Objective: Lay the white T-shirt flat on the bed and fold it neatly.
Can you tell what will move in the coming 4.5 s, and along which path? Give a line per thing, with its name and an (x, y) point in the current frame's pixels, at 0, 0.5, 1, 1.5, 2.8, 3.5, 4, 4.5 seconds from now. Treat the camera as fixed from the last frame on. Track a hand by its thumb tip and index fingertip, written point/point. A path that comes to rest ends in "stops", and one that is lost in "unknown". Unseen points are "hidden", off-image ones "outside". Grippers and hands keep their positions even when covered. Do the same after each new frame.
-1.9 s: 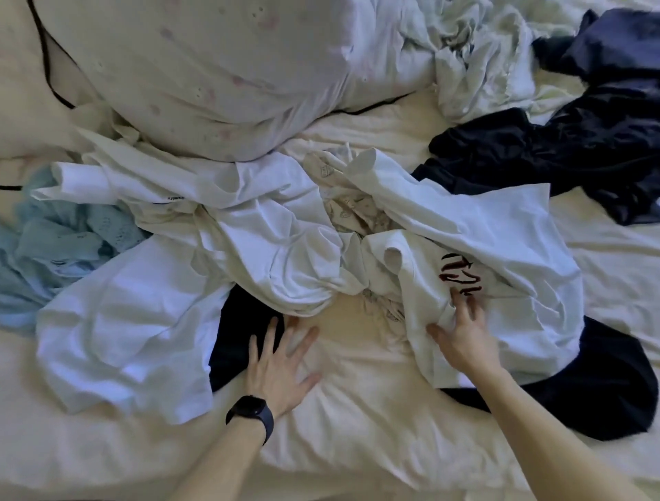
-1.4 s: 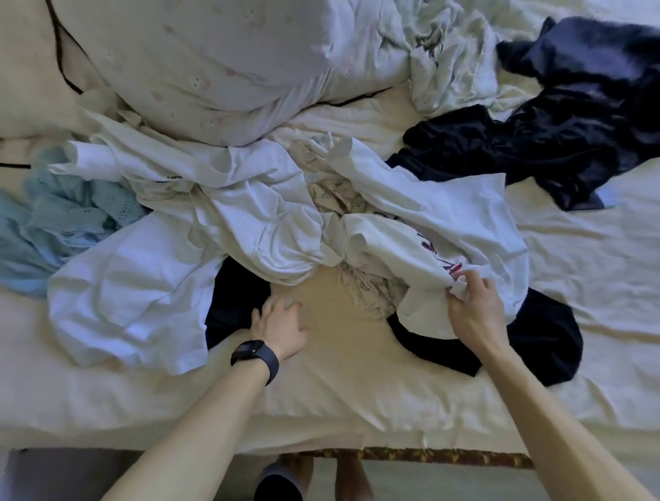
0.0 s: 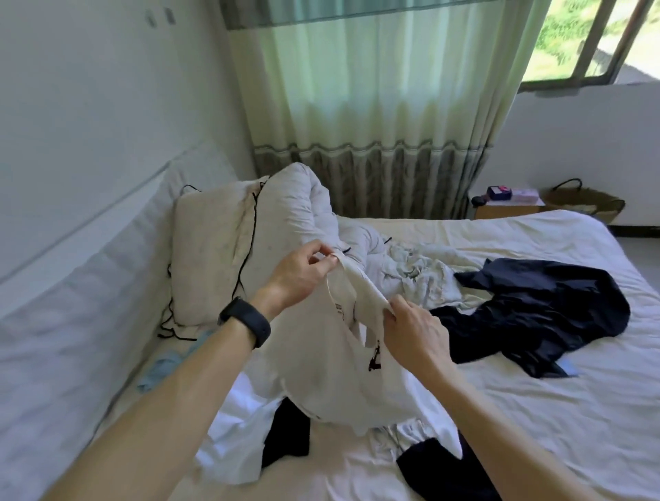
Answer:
white ACHOCK T-shirt: (345, 362) (349, 356) (347, 343) (358, 316) (269, 288) (331, 326) (363, 365) (349, 350)
left hand: (335, 255)/(334, 261) (277, 326)/(275, 336) (289, 251)/(295, 267) (343, 175)/(328, 187) (202, 158)/(196, 155) (273, 318)/(286, 307) (312, 333)/(318, 331) (299, 291)/(277, 283)
right hand: (391, 306)/(395, 316) (394, 247)/(391, 252) (384, 191)/(375, 195) (363, 240)/(400, 220) (330, 200)/(326, 196) (396, 199)/(368, 178) (440, 241)/(418, 223) (441, 269)/(450, 284)

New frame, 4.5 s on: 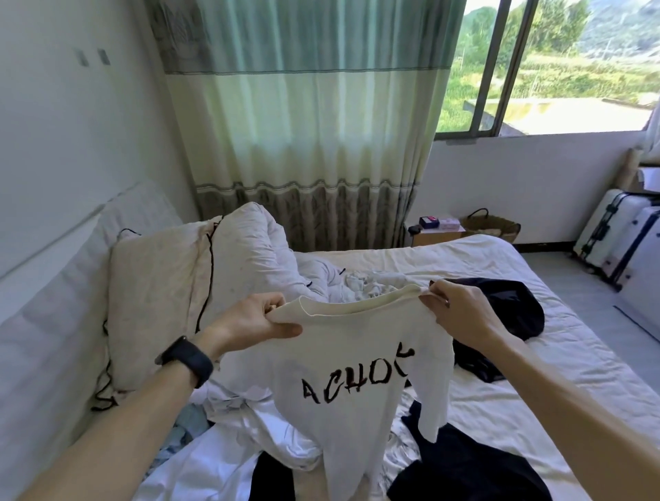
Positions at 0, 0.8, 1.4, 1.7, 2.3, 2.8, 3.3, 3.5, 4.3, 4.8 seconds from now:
white ACHOCK T-shirt: (349, 382) (324, 418) (350, 465) outside outside outside outside (342, 469) (346, 471) (353, 482)
left hand: (302, 330)/(277, 325) (234, 333)/(233, 336) (226, 383)/(227, 383) (197, 406)/(199, 399) outside (228, 432)/(224, 439) (262, 435)/(260, 449) (271, 382)/(258, 392) outside outside
right hand: (424, 294)/(434, 306) (428, 349)/(447, 356) (511, 368)/(499, 357) (555, 400)/(558, 415) outside (510, 379)/(507, 380) (414, 415)/(416, 419) (398, 364)/(398, 372) outside outside

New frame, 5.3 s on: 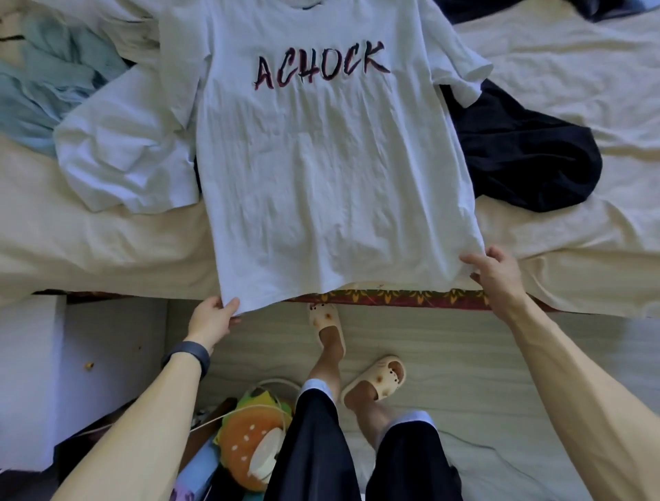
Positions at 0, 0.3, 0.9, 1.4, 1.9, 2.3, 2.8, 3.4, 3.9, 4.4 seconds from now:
white ACHOCK T-shirt: (330, 145) (328, 143) (328, 147) (329, 149) (328, 147) (329, 151) (331, 152) (332, 152) (329, 159) (336, 164)
left hand: (236, 297)/(234, 300) (181, 291)/(186, 301) (206, 300)/(205, 299) (269, 293)/(270, 300) (274, 298)/(275, 300) (265, 310)/(269, 306) (253, 293)/(259, 294) (227, 304)/(230, 303) (197, 320)/(199, 315) (249, 299)/(226, 291)
right hand: (461, 256)/(467, 258) (502, 250)/(503, 282) (469, 287)/(473, 292) (419, 280)/(424, 287) (436, 283)/(441, 285) (438, 291)/(444, 293) (448, 277)/(463, 283) (470, 293)/(472, 293) (485, 295)/(482, 296) (458, 299)/(479, 294)

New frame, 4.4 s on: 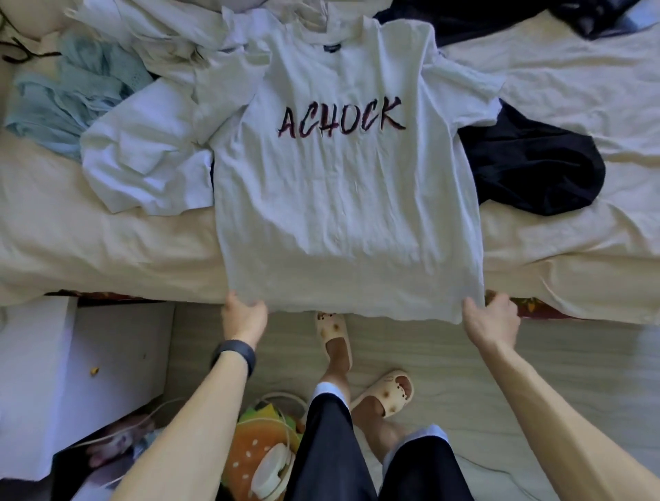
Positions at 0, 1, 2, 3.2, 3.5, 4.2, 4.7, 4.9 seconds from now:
white ACHOCK T-shirt: (345, 170) (355, 127) (435, 120) (334, 156) (349, 149) (393, 129) (378, 141) (365, 141)
left hand: (258, 300)/(236, 293) (420, 92)/(421, 69) (524, 65)/(519, 66) (328, 113)/(338, 102) (388, 67)/(377, 72) (451, 44)/(445, 51) (435, 69)/(425, 70) (413, 73)/(406, 71)
right hand: (467, 302)/(488, 298) (476, 102)/(489, 122) (518, 127)/(527, 127) (404, 170)/(416, 171) (427, 132)/(424, 139) (476, 127)/(471, 134) (426, 142)/(427, 155) (417, 143)/(412, 157)

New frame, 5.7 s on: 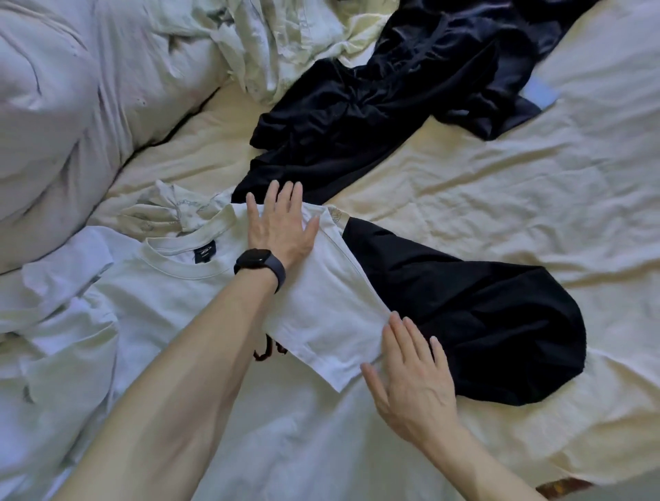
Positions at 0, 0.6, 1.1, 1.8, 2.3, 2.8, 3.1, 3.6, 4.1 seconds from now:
white ACHOCK T-shirt: (273, 377) (290, 377) (294, 386) (279, 396) (264, 403) (264, 403) (236, 410) (93, 487) (107, 480)
left hand: (313, 216)/(295, 186) (342, 194)/(327, 206) (346, 209)/(339, 207) (366, 293)/(349, 251) (321, 332)/(300, 293) (201, 397)/(164, 365) (35, 441)/(53, 438) outside outside
right hand: (370, 362)/(391, 329) (425, 333)/(420, 343) (417, 336)/(419, 332) (380, 324)/(385, 286) (375, 366)/(378, 327) (319, 307)/(319, 268) (175, 398)/(170, 351) outside outside

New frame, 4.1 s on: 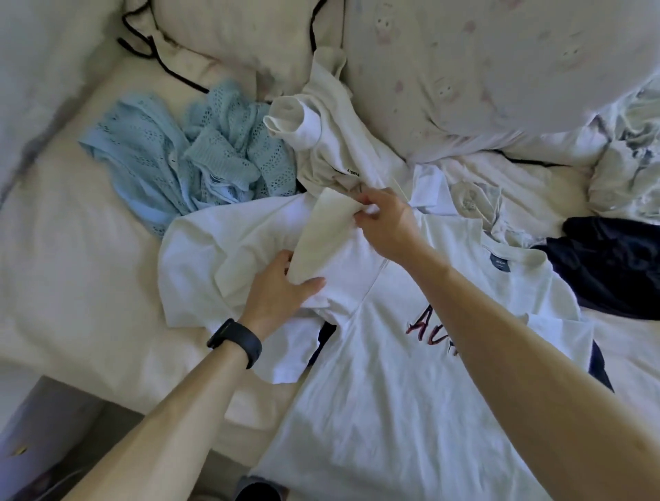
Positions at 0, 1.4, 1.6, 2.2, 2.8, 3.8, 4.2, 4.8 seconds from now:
white ACHOCK T-shirt: (428, 372) (461, 382) (459, 381) (468, 381) (468, 390) (446, 389) (446, 409) (452, 429)
left hand: (322, 275)/(307, 267) (362, 317)/(351, 333) (352, 318)/(337, 336) (407, 221)/(394, 227) (389, 279)/(400, 250) (291, 492)/(272, 471) outside outside
right hand: (365, 214)/(356, 206) (402, 221)/(407, 227) (399, 211)/(402, 219) (447, 281)/(449, 281) (391, 349)/(406, 318) outside outside outside

